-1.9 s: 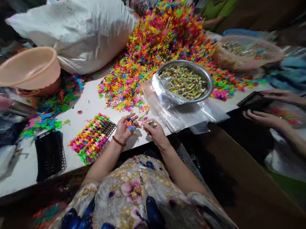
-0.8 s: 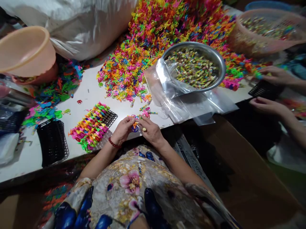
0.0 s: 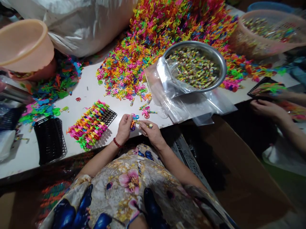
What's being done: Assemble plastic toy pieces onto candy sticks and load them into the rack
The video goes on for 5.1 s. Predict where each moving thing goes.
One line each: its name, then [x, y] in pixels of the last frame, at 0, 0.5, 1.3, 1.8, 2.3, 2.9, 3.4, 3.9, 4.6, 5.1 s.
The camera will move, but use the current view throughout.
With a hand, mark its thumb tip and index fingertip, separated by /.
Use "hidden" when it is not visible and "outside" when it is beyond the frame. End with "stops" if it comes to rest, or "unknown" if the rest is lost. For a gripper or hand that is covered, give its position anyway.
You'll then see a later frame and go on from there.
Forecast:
bunch of wrapped candy sticks: [148, 125] [148, 126] [145, 126] [154, 119] [154, 120] [155, 121] [154, 123] [147, 127] [151, 126] [153, 116]
pink plastic toy piece: hidden hidden hidden hidden [131, 102] [130, 114] [130, 115] [132, 118] [132, 118] hidden
yellow plastic toy piece: hidden hidden hidden hidden hidden hidden hidden hidden [129, 102] [138, 107]
left hand: [133, 114]/[132, 119] [134, 116]/[132, 121] [134, 110]/[134, 116] [129, 94]/[128, 95] [130, 97]/[127, 101] [132, 109]/[126, 106] [131, 104]/[128, 106] [123, 101]/[120, 96] [133, 100]/[130, 102] [142, 108]/[140, 110]
right hand: [140, 122]/[138, 123] [139, 124]/[137, 124] [139, 124]/[137, 124] [149, 117]/[148, 120] unknown

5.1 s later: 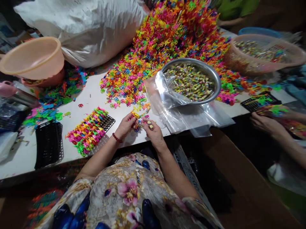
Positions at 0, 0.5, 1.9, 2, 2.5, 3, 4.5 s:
bunch of wrapped candy sticks: [150, 125] [149, 121] [147, 131] [146, 131] [148, 128] [144, 131] [148, 124]
yellow plastic toy piece: [136, 115] [140, 118] [136, 122] [137, 123] [139, 126] [138, 125] [141, 122]
left hand: [139, 117]/[138, 118] [136, 116]/[134, 112] [135, 118]/[133, 122] [136, 118]/[134, 123] [139, 121]/[136, 127] [134, 123]/[133, 128] [126, 104]/[123, 107]
right hand: [142, 123]/[142, 120] [143, 120]/[144, 120] [141, 129]/[141, 127] [140, 129]/[139, 128] [141, 127]/[142, 130] [137, 129]/[137, 132] [145, 125]/[144, 122]

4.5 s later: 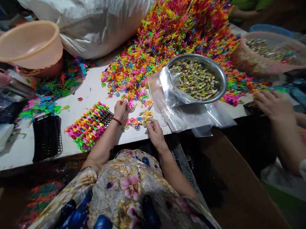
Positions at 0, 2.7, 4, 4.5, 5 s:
pink toy piece with green wheels: [128, 105] [139, 123] [119, 119] [123, 119] hidden
right hand: [147, 123]/[146, 119] [141, 126]/[142, 124] unknown

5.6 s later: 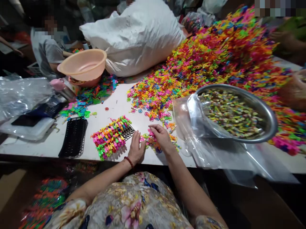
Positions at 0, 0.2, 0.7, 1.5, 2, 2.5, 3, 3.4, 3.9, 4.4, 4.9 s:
pink toy bicycle with candy stick: hidden hidden hidden hidden hidden [151, 146] [146, 147] [146, 150] [147, 150] [148, 153] [147, 154]
left hand: [144, 141]/[141, 133] [145, 141]/[142, 133] [149, 141]/[143, 130] [146, 146]/[145, 135] [149, 140]/[151, 140] [149, 141]/[149, 142] [146, 145]/[142, 144] [147, 146]/[146, 144] [152, 152]/[149, 148] [152, 152]/[149, 149] [150, 152]/[147, 153]
right hand: [150, 127]/[148, 127] [141, 119]/[141, 124] [134, 111]/[133, 111] [147, 124]/[148, 124] unknown

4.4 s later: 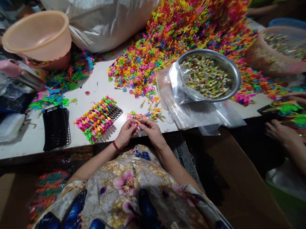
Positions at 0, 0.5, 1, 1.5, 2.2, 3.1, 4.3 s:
left hand: [139, 124]/[137, 124] [137, 125]/[136, 127] [137, 126]/[137, 127] [138, 125]/[136, 128] [139, 127]/[136, 131] [135, 126]/[135, 129] [136, 125]/[134, 119]
right hand: [139, 124]/[138, 120] [138, 125]/[137, 124] [140, 126]/[139, 124] [141, 126]/[140, 125] [140, 127]/[139, 127] [138, 126]/[137, 127] [143, 119]/[140, 115]

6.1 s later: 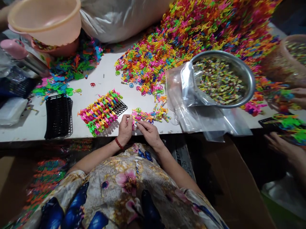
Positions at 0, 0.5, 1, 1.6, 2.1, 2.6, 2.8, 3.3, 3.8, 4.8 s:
pink toy bicycle with candy stick: [134, 123] [134, 122] [126, 111] [117, 111] [117, 111] [118, 110] [118, 110] [116, 110] [116, 113] [116, 113]
left hand: [133, 116]/[132, 119] [131, 117]/[130, 116] [113, 116]/[117, 107] [113, 117]/[116, 105] [116, 117]/[119, 103] [116, 118]/[120, 103] [116, 118]/[119, 103] [116, 119]/[119, 104] stops
right hand: [138, 125]/[134, 124] [137, 122]/[135, 121] [120, 113]/[120, 112] [118, 116]/[114, 116] [118, 114]/[114, 114] [118, 115]/[114, 113] [118, 116]/[113, 113] [118, 115]/[114, 113] [130, 113]/[126, 110] [119, 114]/[118, 114]

